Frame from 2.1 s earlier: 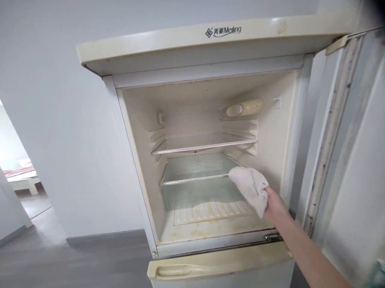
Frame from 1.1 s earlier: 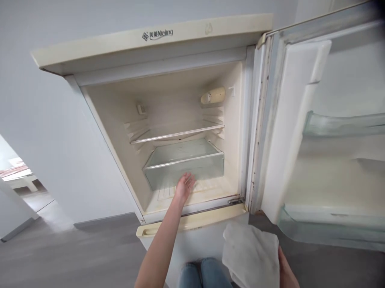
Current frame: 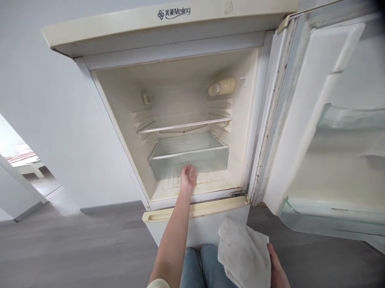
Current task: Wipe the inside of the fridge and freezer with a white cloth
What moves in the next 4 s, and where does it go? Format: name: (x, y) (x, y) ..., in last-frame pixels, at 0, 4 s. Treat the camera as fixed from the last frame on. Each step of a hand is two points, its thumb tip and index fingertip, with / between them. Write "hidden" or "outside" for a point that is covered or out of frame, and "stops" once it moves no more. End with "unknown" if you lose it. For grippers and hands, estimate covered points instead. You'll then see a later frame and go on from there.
white cloth: (244, 254) (164, 172)
clear plastic fridge drawer: (189, 158) (196, 187)
left hand: (186, 166)/(188, 166) (189, 204)/(204, 210)
right hand: (266, 241)/(246, 239) (152, 169)/(156, 163)

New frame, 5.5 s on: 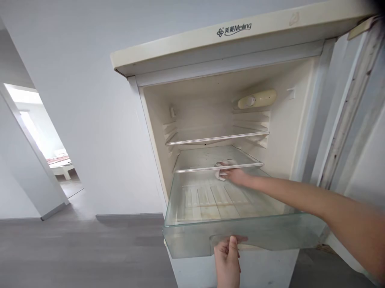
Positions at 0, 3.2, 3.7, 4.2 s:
white cloth: (223, 170) hidden (263, 192) (259, 187)
left hand: (232, 233)/(245, 240) (230, 232)/(242, 239) (226, 230)/(236, 235) (226, 229)/(236, 235)

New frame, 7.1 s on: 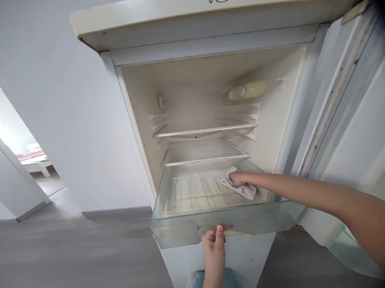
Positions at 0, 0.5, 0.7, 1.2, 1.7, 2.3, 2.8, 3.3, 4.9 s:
white cloth: (190, 187) (191, 189) (181, 199) (218, 192) (240, 191) (236, 196) (234, 190) (198, 187) (180, 213)

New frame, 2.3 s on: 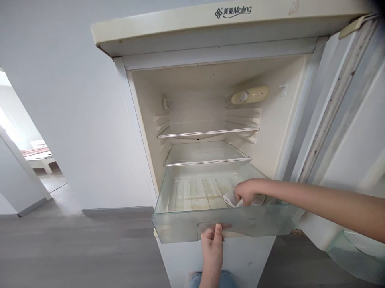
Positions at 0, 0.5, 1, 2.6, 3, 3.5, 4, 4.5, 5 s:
white cloth: (236, 198) (234, 192) (198, 188) (180, 212) (185, 218) (245, 212) (250, 215) (171, 217) (218, 209)
right hand: (247, 207)/(244, 207) (228, 205)/(224, 185) (195, 196)/(189, 189) (177, 223)/(172, 215) (193, 226)/(188, 228) (235, 218)/(238, 222) (236, 218)/(241, 221) (156, 220)/(163, 228) (221, 218)/(229, 218)

